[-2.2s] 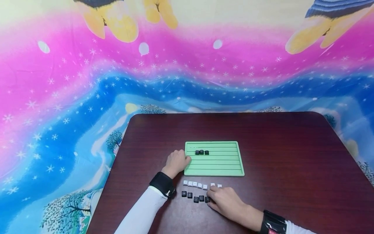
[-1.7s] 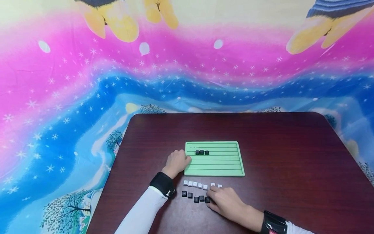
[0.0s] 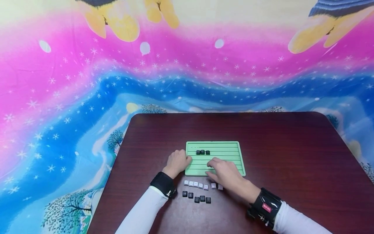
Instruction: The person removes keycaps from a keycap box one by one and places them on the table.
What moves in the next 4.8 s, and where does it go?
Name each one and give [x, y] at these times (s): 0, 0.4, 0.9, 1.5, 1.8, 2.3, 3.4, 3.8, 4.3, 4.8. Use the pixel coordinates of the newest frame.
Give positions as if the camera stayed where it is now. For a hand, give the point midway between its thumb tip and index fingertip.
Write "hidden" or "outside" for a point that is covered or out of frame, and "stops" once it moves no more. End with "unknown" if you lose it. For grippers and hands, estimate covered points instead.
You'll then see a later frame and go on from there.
right hand: [209, 170] [210, 165] [210, 162] [210, 158] [210, 156] [210, 154] [210, 153] [209, 153] [209, 154] [211, 157]

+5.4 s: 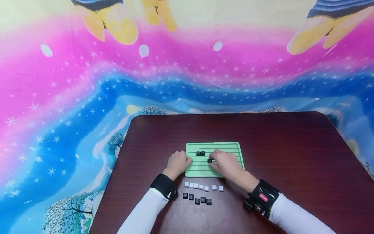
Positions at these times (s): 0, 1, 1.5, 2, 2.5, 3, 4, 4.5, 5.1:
black keycap: [210, 161] [213, 169] [213, 171] [214, 175] [214, 182] [214, 192] [214, 200] stops
right hand: [211, 162] [214, 170] [215, 173] [215, 177] [215, 184] [217, 193] [217, 202] [216, 201] [214, 190]

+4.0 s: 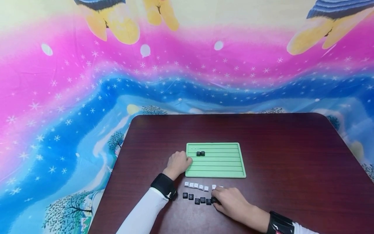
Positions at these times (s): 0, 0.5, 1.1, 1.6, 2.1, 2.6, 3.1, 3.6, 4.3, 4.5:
right hand: [217, 202] [216, 201] [214, 190] [213, 177] [212, 169] [211, 164] [209, 161] [208, 158] [207, 156] [207, 155]

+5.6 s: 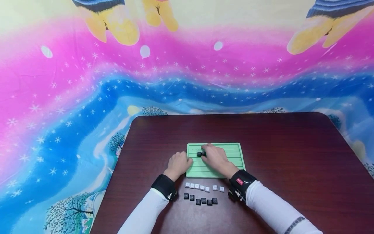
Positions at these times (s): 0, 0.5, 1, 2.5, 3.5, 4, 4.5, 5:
black keycap: [203, 153] [204, 153] [204, 152] [207, 158] [210, 165] [212, 169] [214, 174] [215, 180]
right hand: [204, 153] [205, 156] [204, 154] [207, 159] [210, 166] [212, 170] [215, 176] [217, 182]

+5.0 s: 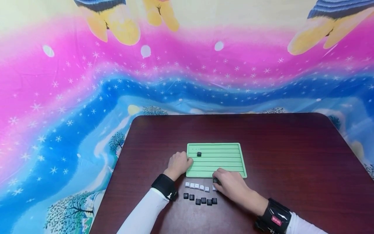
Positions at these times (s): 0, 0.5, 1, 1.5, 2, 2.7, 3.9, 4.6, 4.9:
black keycap: [215, 180] [217, 188] [219, 196] [221, 200] [221, 199] hidden [222, 201] stops
right hand: [217, 182] [218, 190] [220, 198] [223, 201] [222, 200] [215, 189] [207, 170] [203, 161] [203, 157]

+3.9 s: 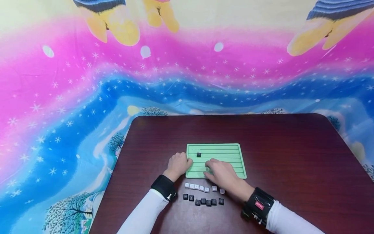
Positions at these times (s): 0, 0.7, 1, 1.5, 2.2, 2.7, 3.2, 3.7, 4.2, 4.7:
black keycap: [199, 155] [199, 155] [199, 155] [199, 154] [199, 152] [200, 152] [202, 154] [205, 157] [208, 160] [210, 164]
right hand: [207, 171] [202, 162] [202, 157] [201, 154] [202, 155] [202, 154] [204, 157] [206, 159] [209, 162] [211, 165]

